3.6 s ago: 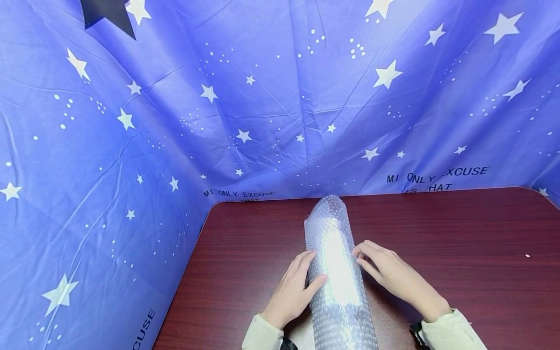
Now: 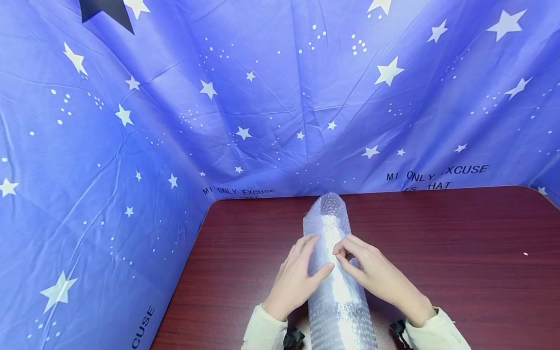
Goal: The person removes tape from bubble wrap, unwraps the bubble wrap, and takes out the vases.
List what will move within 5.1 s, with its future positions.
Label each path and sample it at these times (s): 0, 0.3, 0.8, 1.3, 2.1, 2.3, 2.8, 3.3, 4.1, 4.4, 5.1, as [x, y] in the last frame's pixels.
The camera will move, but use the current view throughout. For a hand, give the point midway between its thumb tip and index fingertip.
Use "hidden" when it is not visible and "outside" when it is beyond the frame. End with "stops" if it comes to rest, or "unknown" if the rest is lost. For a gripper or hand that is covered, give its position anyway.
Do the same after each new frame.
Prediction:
clear bubble wrap sheet: [336, 276] [335, 276] [334, 276] [330, 277] [320, 278] [318, 277] [314, 278] stops
strip of clear tape: [328, 253] [324, 252] [319, 253] [313, 253] [294, 252] [290, 252] [282, 250] hidden hidden hidden hidden
left hand: [334, 249] [336, 252] [325, 253] [314, 251] [294, 253] [290, 253] [283, 253] [275, 254] [271, 257] stops
right hand: [344, 259] [338, 260] [335, 261] [331, 260] [320, 263] [315, 266] [308, 282] [307, 295] [307, 299] [307, 299] [304, 294]

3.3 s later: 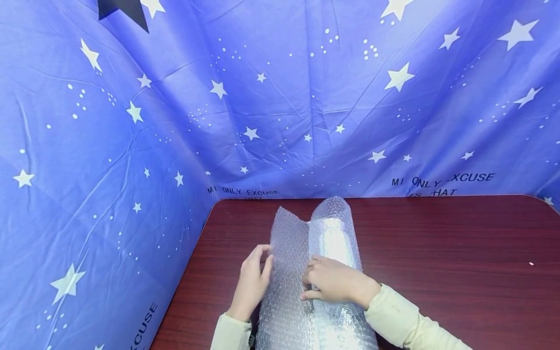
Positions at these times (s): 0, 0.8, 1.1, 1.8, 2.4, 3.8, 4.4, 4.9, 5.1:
clear bubble wrap sheet: [317, 280] [316, 281] [315, 281] [315, 281] [317, 281] [323, 282] [326, 283] [329, 281] [331, 281]
right hand: [311, 297] [311, 301] [311, 301] [309, 296] [313, 295] [334, 280] [340, 273] [355, 268] [362, 268]

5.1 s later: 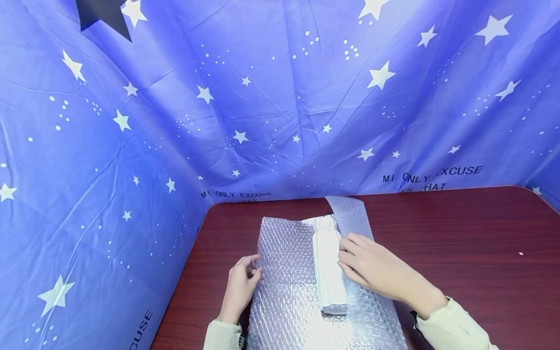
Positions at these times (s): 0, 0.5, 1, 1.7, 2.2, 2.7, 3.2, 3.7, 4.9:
clear bubble wrap sheet: [323, 280] [326, 280] [329, 281] [333, 281] [337, 281] [341, 281] [344, 280] [348, 281] [351, 280]
left hand: [268, 264] [267, 265] [267, 265] [267, 266] [267, 266] [267, 267] [265, 268] [262, 268] [247, 251]
right hand: [351, 265] [366, 267] [379, 269] [396, 269] [410, 270] [422, 273] [430, 276] [435, 283] [438, 250]

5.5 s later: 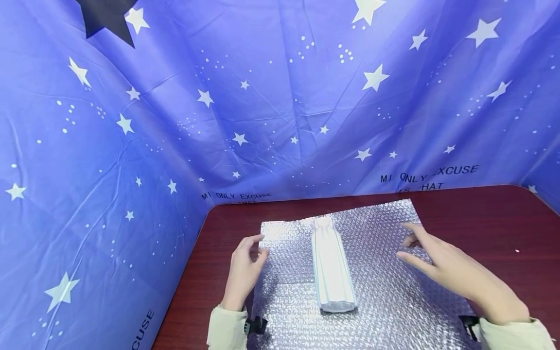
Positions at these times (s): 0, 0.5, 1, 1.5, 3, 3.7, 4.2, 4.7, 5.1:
left hand: [273, 244] [288, 245] [299, 243] [312, 247] [327, 254] [328, 254] [329, 254] [328, 252] [325, 250]
right hand: [407, 239] [385, 243] [368, 245] [356, 249] unknown

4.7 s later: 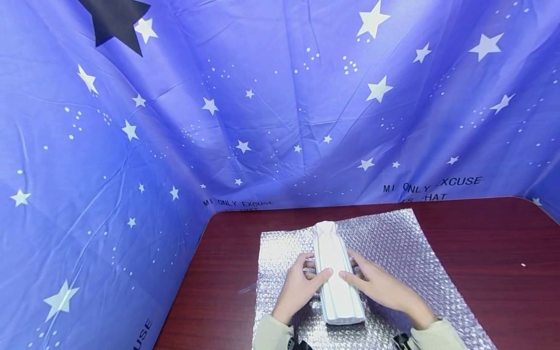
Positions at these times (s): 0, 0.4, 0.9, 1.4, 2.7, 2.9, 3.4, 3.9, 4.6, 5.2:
white ribbed vase: [336, 272] [334, 270] [329, 268] [327, 267] [321, 256] [320, 255] [311, 250] [295, 244] [270, 235] [254, 233]
left hand: [331, 262] [328, 260] [324, 259] [323, 257] [320, 256] [320, 256] [311, 252] [294, 247] [268, 240] [252, 238]
right hand: [351, 260] [349, 258] [346, 259] [341, 258] [337, 255] [337, 254] [327, 250] [310, 244] [285, 235] [270, 232]

